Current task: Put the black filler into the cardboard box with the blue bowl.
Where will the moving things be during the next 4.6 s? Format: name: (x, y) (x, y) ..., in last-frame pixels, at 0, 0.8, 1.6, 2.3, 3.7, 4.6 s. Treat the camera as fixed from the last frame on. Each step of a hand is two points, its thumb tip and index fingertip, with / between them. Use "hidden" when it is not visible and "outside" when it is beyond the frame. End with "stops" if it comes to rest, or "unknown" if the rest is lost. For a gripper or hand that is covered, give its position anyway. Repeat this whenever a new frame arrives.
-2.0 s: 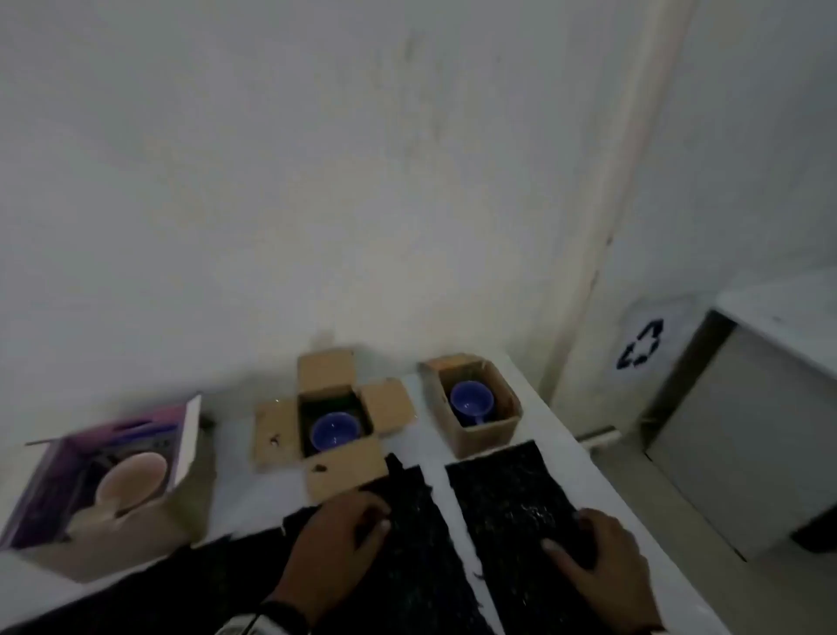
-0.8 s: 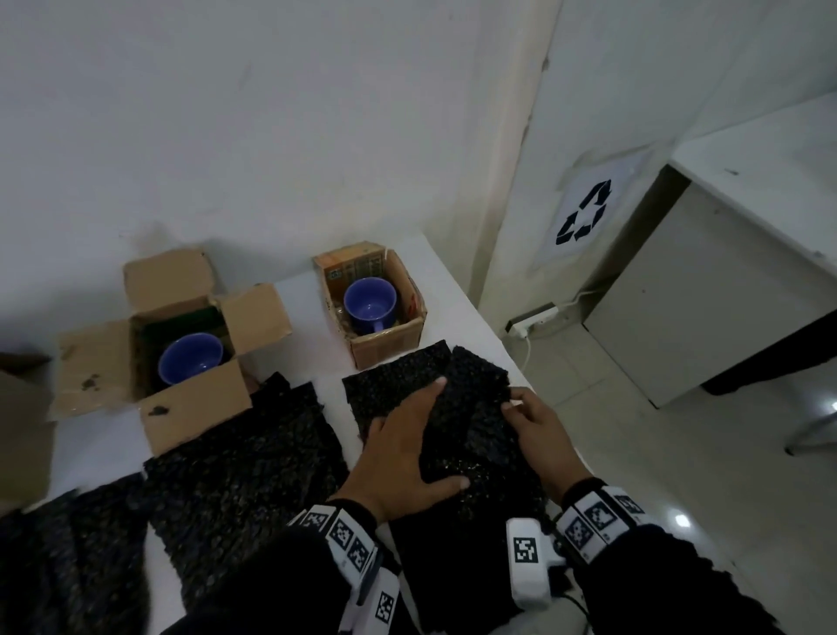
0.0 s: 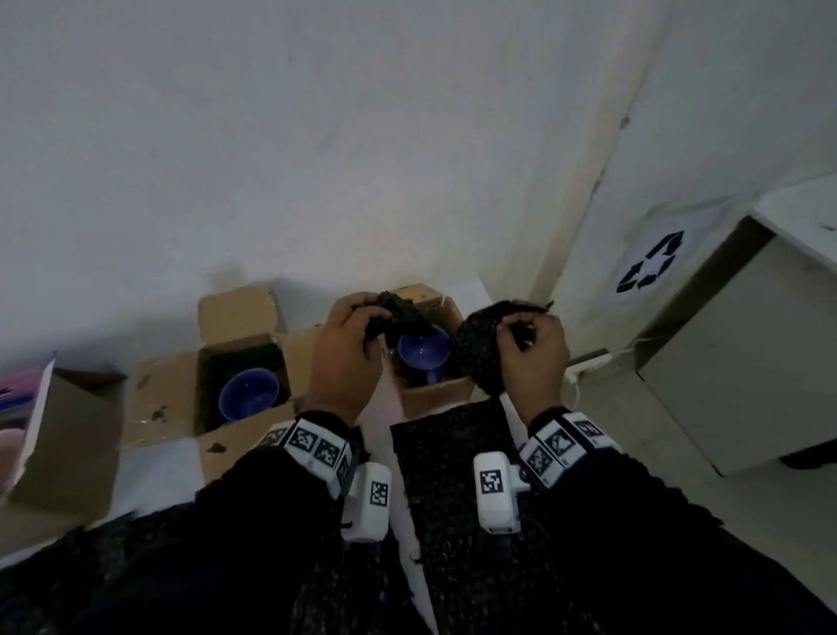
small black filler piece: (399, 318) (397, 334) (396, 338) (397, 339) hidden hidden
small black filler piece: (489, 340) (436, 336) (436, 341) (444, 344) hidden hidden
black filler piece: hidden hidden hidden hidden (408, 448) (413, 391)
black filler piece: hidden hidden hidden hidden (518, 451) (513, 353)
left hand: (371, 337)/(382, 316) (388, 340)/(391, 335) (395, 340)/(398, 337) (395, 352)/(399, 347) (369, 428)/(384, 410) (385, 385)/(390, 378)
right hand: (500, 330)/(503, 322) (443, 334)/(441, 331) (426, 340)/(432, 336) (457, 349)/(457, 335) (525, 447)/(529, 424) (521, 344)/(517, 342)

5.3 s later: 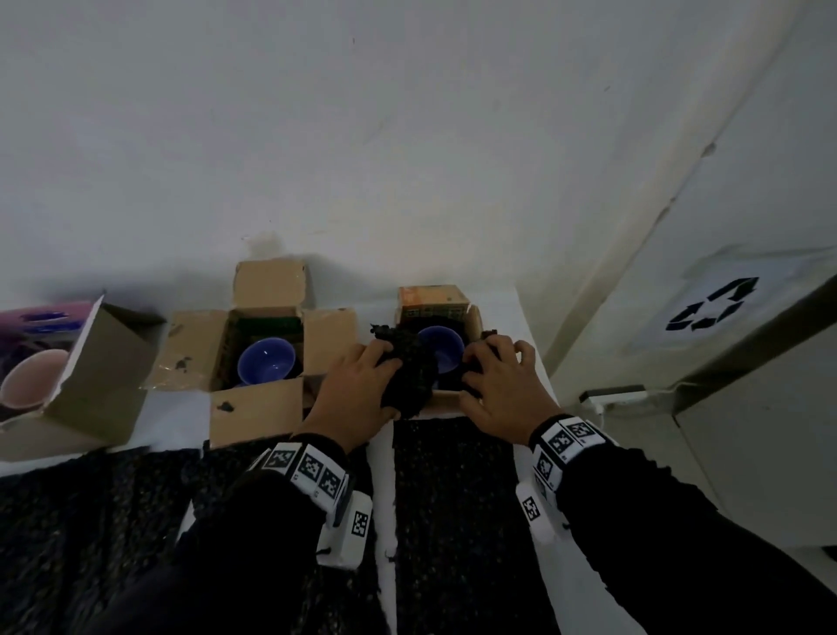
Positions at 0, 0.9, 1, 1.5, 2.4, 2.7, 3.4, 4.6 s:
black filler piece: (407, 368) (417, 370) (420, 384) (419, 351) (423, 372) (423, 374) (427, 379) (434, 382)
left hand: (398, 414)/(398, 363) (378, 390)/(402, 377) (390, 393)/(409, 388) (381, 362)/(388, 340) (407, 363)/(409, 347) (416, 391)/(399, 403) (386, 403)/(394, 406) (424, 412)/(429, 385)
right hand: (464, 395)/(474, 396) (459, 372)/(443, 330) (444, 391)/(425, 320) (464, 363)/(446, 342) (450, 369)/(444, 365) (442, 367)/(432, 357) (452, 412)/(451, 406) (480, 415)/(462, 392)

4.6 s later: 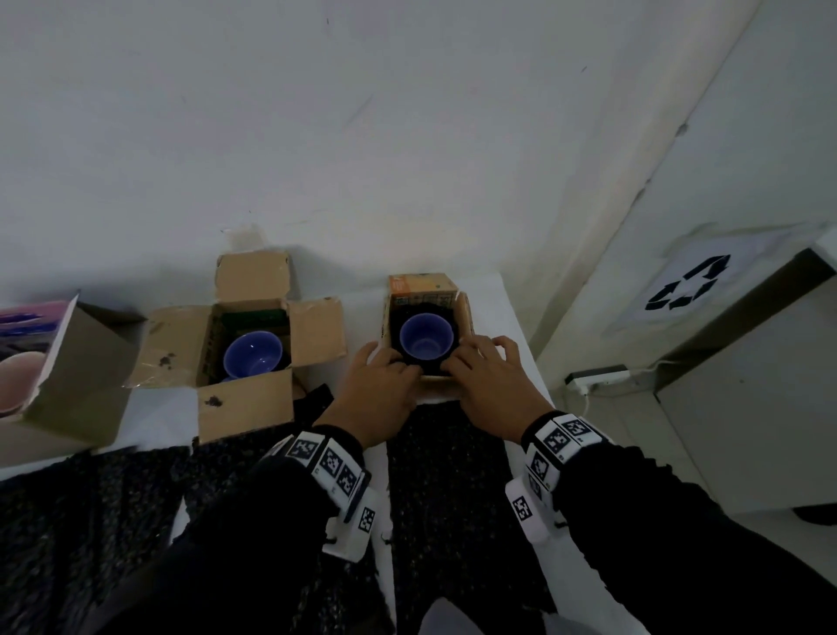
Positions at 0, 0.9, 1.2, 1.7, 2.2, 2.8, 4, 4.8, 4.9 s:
black filler strip: hidden (459, 444) (461, 450) (414, 398) (409, 354) (404, 344) (400, 355) stops
left hand: (414, 397)/(418, 371) (435, 493)/(443, 482) (430, 451)/(442, 475) (406, 385)/(418, 375) (399, 347)/(384, 332) (391, 306)/(397, 311) (395, 329)/(391, 328) (399, 370)/(397, 363) (397, 375)/(398, 363)
right hand: (469, 398)/(451, 376) (487, 424)/(503, 429) (509, 425)/(487, 402) (419, 396)/(446, 388) (414, 384)/(431, 362) (418, 359)/(408, 346) (418, 367)/(406, 357) (407, 373)/(416, 385) (421, 350)/(415, 356)

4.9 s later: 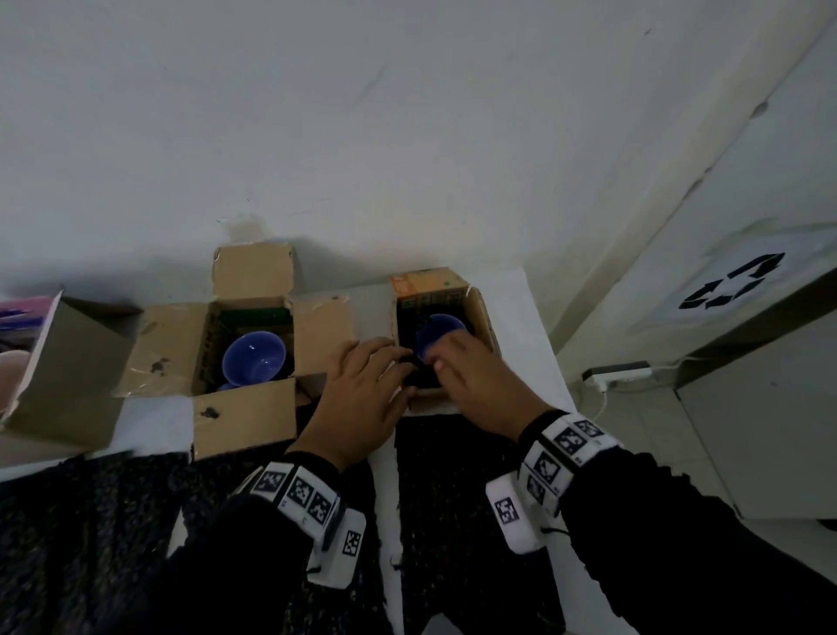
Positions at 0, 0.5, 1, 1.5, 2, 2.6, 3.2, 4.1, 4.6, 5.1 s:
black filler strip: (412, 359) (410, 344) (413, 340) (415, 363) (415, 363) hidden hidden hidden hidden hidden
folded black filler strip: hidden hidden hidden (469, 493) (480, 457) (465, 407) (499, 360) (474, 351) (456, 359) (461, 365)
left hand: (410, 388)/(412, 373) (396, 421)/(422, 393) (396, 409)/(411, 394) (419, 470)/(431, 429) (463, 520)/(441, 462) (461, 443)/(468, 416) (487, 460)/(489, 434) (420, 373)/(432, 350) (449, 390)/(459, 381) (438, 392)/(461, 386)
right hand: (439, 362)/(431, 366) (435, 339)/(409, 318) (446, 331)/(424, 318) (477, 495)/(486, 448) (501, 454)/(527, 469) (482, 438)/(485, 396) (488, 407)/(481, 386) (509, 342)/(548, 317) (468, 348)/(467, 340) (483, 320)/(474, 326)

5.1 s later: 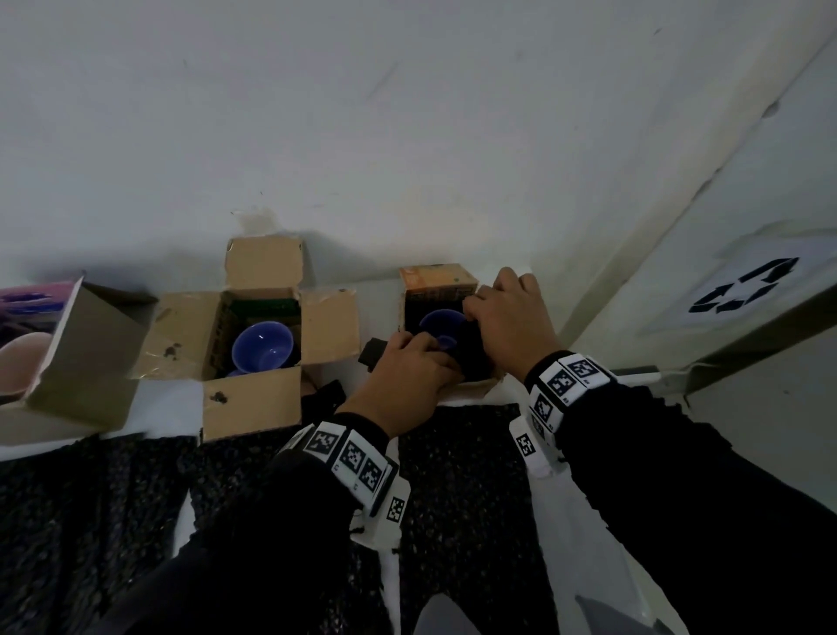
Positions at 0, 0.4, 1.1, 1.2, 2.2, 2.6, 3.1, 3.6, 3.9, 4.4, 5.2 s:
folded black filler strip: (464, 360) (467, 361) (468, 367) (469, 367) (456, 367) (456, 368) (449, 367) (449, 370) (449, 374) (450, 370) (443, 367)
left hand: (440, 385)/(463, 380) (442, 382)/(460, 373) (442, 380)/(456, 385) (442, 382)/(455, 385) (440, 376)/(436, 347) (442, 366)/(433, 362) (440, 365)/(429, 365) (424, 389)/(433, 378) (410, 395)/(421, 398) (450, 378)/(437, 375) (412, 340)/(415, 319)
right hand: (487, 315)/(478, 321) (472, 332)/(475, 321) (495, 313)/(487, 308) (487, 320)/(484, 312) (466, 375)/(490, 370) (465, 378)/(475, 376) (464, 371)/(464, 367) (463, 382)/(457, 368) (462, 382)/(471, 385) (450, 382)/(469, 373) (465, 325)/(462, 308)

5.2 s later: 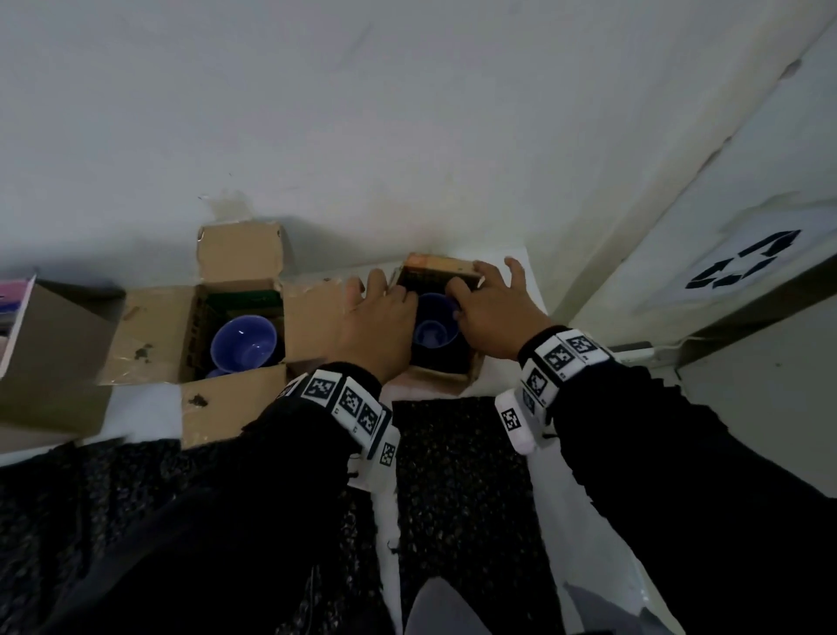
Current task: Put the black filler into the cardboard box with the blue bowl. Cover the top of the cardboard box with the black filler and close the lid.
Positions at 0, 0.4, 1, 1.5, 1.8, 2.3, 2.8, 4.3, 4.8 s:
small cardboard box with blue bowl: (438, 323) (435, 330) (435, 330) (435, 330) (435, 330) (435, 330) (447, 410) (451, 374) (450, 375)
large black filler sheet: (471, 511) (471, 511) (489, 522) (443, 294) (447, 199) (431, 302) (445, 350) (445, 358) (449, 365)
left hand: (403, 331)/(406, 307) (415, 372)/(419, 342) (429, 412)/(437, 383) (358, 192)/(362, 185) (373, 258)/(380, 241) (396, 402)/(395, 366) (438, 437)/(423, 438) (409, 300)/(389, 268) (428, 365)/(424, 359)
right hand: (459, 313)/(455, 295) (488, 431)/(492, 392) (488, 406)/(495, 400) (503, 176)/(512, 171) (510, 233)/(512, 211) (451, 405)/(452, 374) (477, 430)/(485, 426) (491, 340)/(478, 304) (480, 373)/(470, 365)

